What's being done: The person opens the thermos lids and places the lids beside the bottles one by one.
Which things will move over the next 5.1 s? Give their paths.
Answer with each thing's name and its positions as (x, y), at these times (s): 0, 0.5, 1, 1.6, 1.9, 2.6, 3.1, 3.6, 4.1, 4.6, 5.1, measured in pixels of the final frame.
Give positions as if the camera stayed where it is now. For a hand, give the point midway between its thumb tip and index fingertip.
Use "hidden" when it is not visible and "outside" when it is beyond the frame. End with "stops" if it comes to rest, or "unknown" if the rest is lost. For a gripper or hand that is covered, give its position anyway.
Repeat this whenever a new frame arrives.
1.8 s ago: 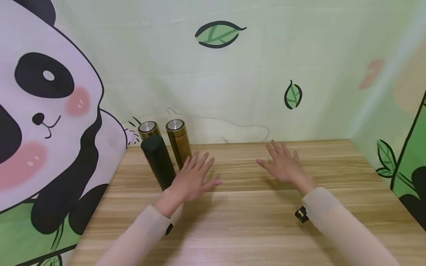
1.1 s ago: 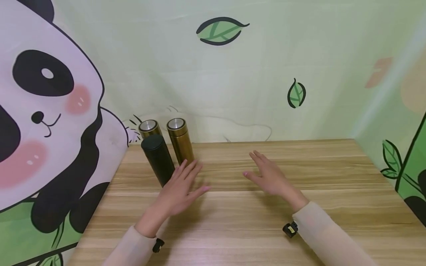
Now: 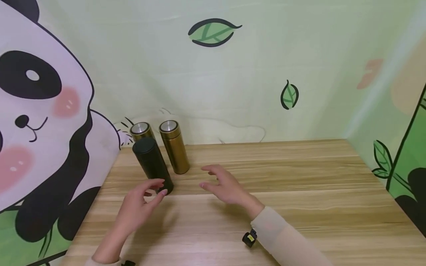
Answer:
black thermos bottle: (153, 166) (153, 166) (153, 166) (154, 168) (153, 167) (155, 168) (158, 165) (166, 165) (175, 166) (184, 164) (194, 160)
black thermos lid: (144, 147) (144, 147) (144, 147) (144, 147) (144, 148) (146, 148) (149, 145) (157, 144) (166, 145) (176, 143) (187, 139)
left hand: (167, 182) (154, 179) (152, 172) (156, 169) (160, 170) (159, 167) (163, 166) (170, 167) (178, 166) (187, 164) (196, 162)
right hand: (200, 172) (188, 174) (178, 174) (171, 173) (167, 174) (169, 174) (173, 169) (177, 167) (184, 166) (192, 165) (202, 162)

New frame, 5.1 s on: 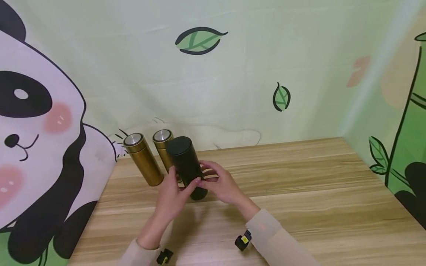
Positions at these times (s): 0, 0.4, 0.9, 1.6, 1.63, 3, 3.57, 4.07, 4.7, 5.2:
black thermos bottle: (188, 168) (196, 168) (206, 166) (219, 166) (219, 166) (232, 166) (234, 168) stops
black thermos lid: (180, 147) (189, 147) (201, 145) (216, 145) (217, 145) (232, 144) (234, 146) (234, 148) stops
left hand: (191, 169) (199, 169) (208, 167) (219, 166) (219, 166) (231, 166) stops
right hand: (197, 169) (204, 169) (212, 168) (223, 167) (224, 167) (234, 167) stops

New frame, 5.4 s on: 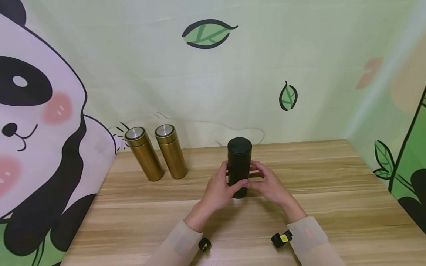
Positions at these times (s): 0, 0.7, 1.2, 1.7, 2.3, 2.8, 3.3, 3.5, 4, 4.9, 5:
right hand: (239, 169) (238, 170) (241, 171) (249, 164) (249, 152) (241, 143) (233, 146) (229, 148) stops

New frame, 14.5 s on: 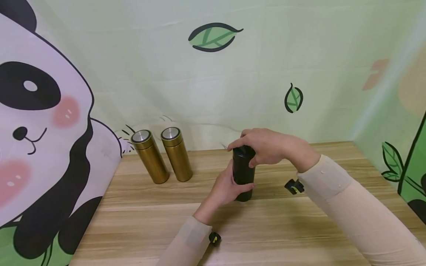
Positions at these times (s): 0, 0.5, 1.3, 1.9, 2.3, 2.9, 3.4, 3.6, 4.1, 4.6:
right hand: (235, 156) (238, 158) (238, 158) (229, 151) (233, 148) (237, 154) stops

